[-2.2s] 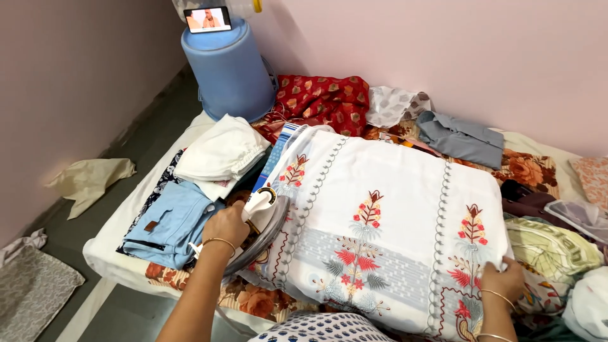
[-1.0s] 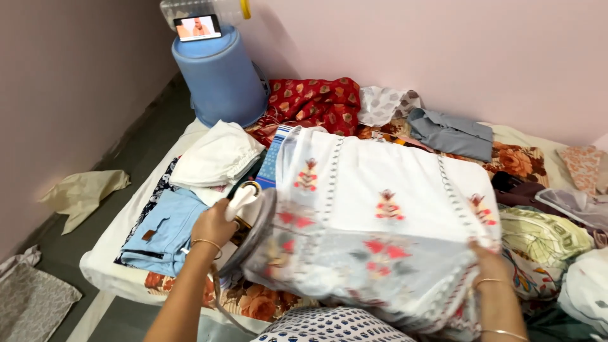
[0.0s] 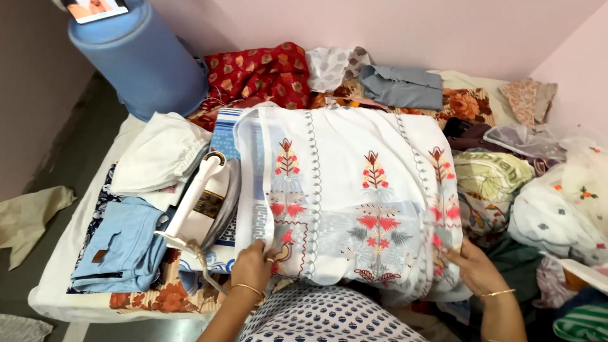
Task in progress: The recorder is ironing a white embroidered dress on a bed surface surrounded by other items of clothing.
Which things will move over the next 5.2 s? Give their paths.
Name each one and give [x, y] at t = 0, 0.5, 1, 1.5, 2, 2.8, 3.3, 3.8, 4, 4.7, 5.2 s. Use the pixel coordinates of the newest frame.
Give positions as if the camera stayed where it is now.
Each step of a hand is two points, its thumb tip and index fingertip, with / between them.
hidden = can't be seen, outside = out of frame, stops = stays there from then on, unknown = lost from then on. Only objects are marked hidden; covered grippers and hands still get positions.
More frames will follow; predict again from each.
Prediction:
white embroidered dress: [353, 198] [347, 197] [346, 202] [356, 179] [367, 181] [331, 195] [327, 218] [357, 216] [369, 191] [359, 177] [362, 188]
left hand: [270, 254]/[260, 247] [235, 272]/[223, 272] [246, 279]/[247, 276] [220, 143]/[225, 139] [316, 191]/[316, 169] [199, 227]/[199, 206] [190, 254]/[192, 248] [191, 227]/[193, 217] [232, 188]/[232, 167] [268, 214]/[259, 197] [260, 219]/[248, 216]
right hand: [444, 249]/[438, 235] [445, 297]/[450, 290] [449, 283]/[444, 282] [522, 190]/[523, 175] [416, 222]/[416, 208] [436, 276]/[435, 261] [405, 310]/[412, 298] [505, 310]/[496, 298] [520, 224]/[515, 216] [472, 227]/[469, 223] [509, 241]/[505, 236]

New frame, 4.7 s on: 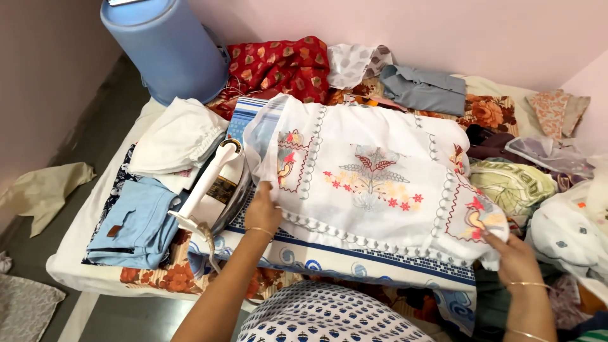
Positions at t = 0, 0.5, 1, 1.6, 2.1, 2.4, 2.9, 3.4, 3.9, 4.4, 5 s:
white electric iron: [219, 188] [219, 188] [219, 188] [219, 188] [219, 188] [219, 188] [219, 188] [201, 166] [324, 149] [338, 108] [324, 177]
white embroidered dress: [369, 176] [372, 185] [381, 188] [371, 175] [394, 46] [353, 154] [355, 159] stops
left hand: [275, 205]/[266, 188] [267, 210]/[255, 206] [274, 210]/[261, 195] [282, 163]/[280, 162] [194, 35]/[194, 21] [223, 155]/[227, 140] [222, 154]/[216, 139] [204, 159]/[194, 150] [321, 142]/[323, 127] [340, 95]/[341, 91] [323, 171]/[325, 165]
right hand: [483, 235]/[480, 230] [521, 252]/[517, 247] [542, 250]/[536, 242] [487, 181]/[478, 178] [588, 86]/[577, 87] [481, 199]/[477, 197] [440, 201]/[448, 188] [355, 217]/[349, 211] [398, 167]/[396, 155] [402, 168]/[401, 159] [403, 171]/[403, 164]

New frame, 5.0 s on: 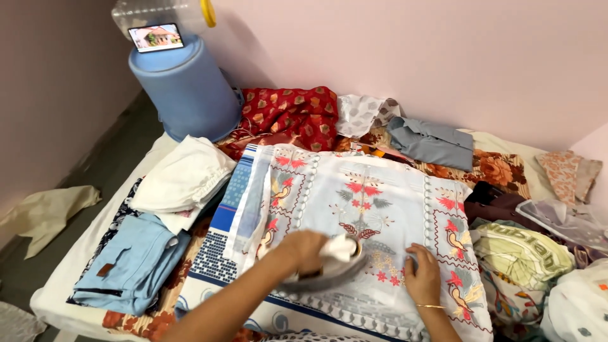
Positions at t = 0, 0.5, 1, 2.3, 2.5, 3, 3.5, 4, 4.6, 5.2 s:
white electric iron: [321, 259] [252, 245] [266, 182] [272, 213] [282, 174] [292, 190] [296, 242] [293, 246] [293, 244] [319, 194]
left hand: [319, 258]/[322, 248] [255, 230]/[256, 224] [273, 168]/[265, 166] [267, 210]/[268, 203] [278, 169]/[277, 166] [289, 186]/[289, 178] [297, 234]/[303, 224] [296, 233]/[301, 224] [298, 232]/[296, 224] [310, 192]/[312, 185]
right hand: [409, 258]/[410, 250] [409, 259]/[412, 250] [409, 258]/[411, 249] [410, 257]/[412, 248] [410, 256]/[411, 248] [410, 257]/[412, 251] [334, 244]/[340, 210] [327, 235]/[332, 206] [324, 234]/[340, 230] [365, 279]/[370, 254]

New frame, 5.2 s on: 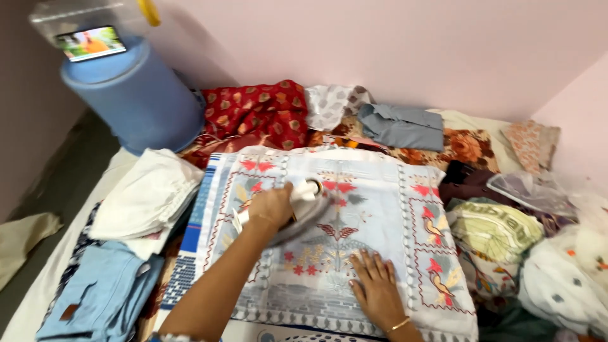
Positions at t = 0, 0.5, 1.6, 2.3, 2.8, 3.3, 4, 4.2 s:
white electric iron: [290, 211] [331, 214] [418, 224] outside [379, 269] [334, 325] outside outside
left hand: [286, 200]/[287, 191] [332, 212]/[335, 197] [429, 221]/[421, 213] outside/[386, 337] [389, 259]/[386, 248] [326, 318]/[341, 308] outside/[376, 329] outside/[412, 323]
right hand: [353, 282]/[355, 255] [392, 318]/[393, 294] [465, 330]/[478, 318] outside outside outside outside outside/[504, 340]

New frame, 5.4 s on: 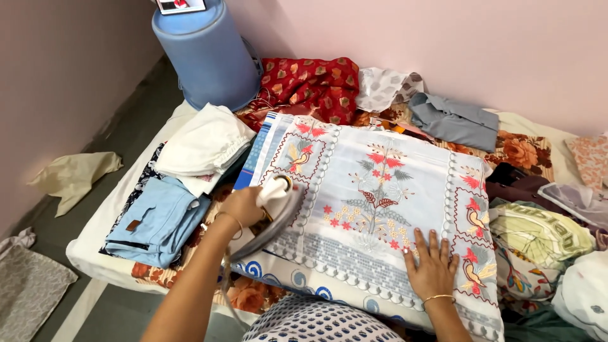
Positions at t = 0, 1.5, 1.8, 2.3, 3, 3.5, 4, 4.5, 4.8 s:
white electric iron: [261, 217] [269, 185] [267, 188] [270, 184] [269, 148] [296, 177] [287, 140] [274, 246] [246, 260]
left hand: [257, 208]/[260, 195] [266, 178]/[267, 171] [265, 179]/[265, 171] [267, 176]/[269, 167] [268, 136]/[267, 131] [291, 170]/[301, 161] [284, 129]/[283, 125] [267, 244]/[284, 234] [240, 253]/[250, 238]
right hand: [405, 252]/[418, 230] [404, 265]/[415, 242] [403, 263]/[415, 242] [394, 242]/[406, 219] [399, 238]/[411, 214] [397, 239]/[409, 214] [397, 236]/[409, 212] [399, 239]/[410, 216] [393, 249]/[397, 229]

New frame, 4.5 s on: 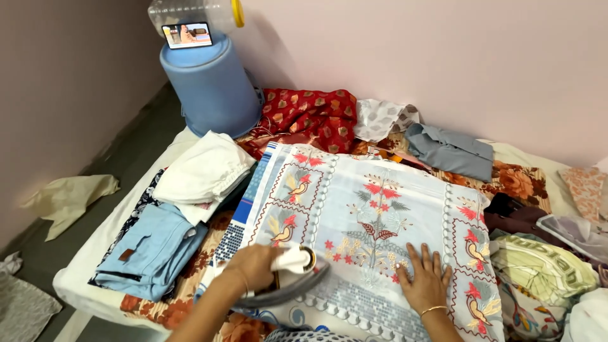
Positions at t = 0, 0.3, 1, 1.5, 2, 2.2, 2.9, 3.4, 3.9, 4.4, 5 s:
white electric iron: [275, 276] [249, 289] [215, 281] [217, 276] [246, 227] [250, 216] [240, 219] stops
white embroidered dress: [369, 237] [369, 237] [378, 239] [387, 223] [419, 233] [414, 235] [403, 254] [386, 255] [405, 245] [424, 212] [370, 207]
left hand: [268, 273]/[286, 262] [241, 281]/[251, 266] [203, 276]/[198, 260] [219, 269]/[208, 255] [243, 218]/[239, 210] [245, 201]/[244, 195] [346, 238]/[347, 232] [325, 255]/[328, 237] [357, 234]/[360, 215] [367, 289]/[379, 267] [341, 256]/[349, 221]
right hand: [399, 268]/[410, 245] [394, 278]/[397, 258] [337, 287]/[327, 269] [373, 238]/[373, 229] [427, 239]/[417, 237] [421, 242]/[418, 236] [344, 308]/[337, 290] [438, 308]/[450, 291] [352, 301]/[348, 275] [466, 171]/[461, 170] [381, 255]/[363, 244]

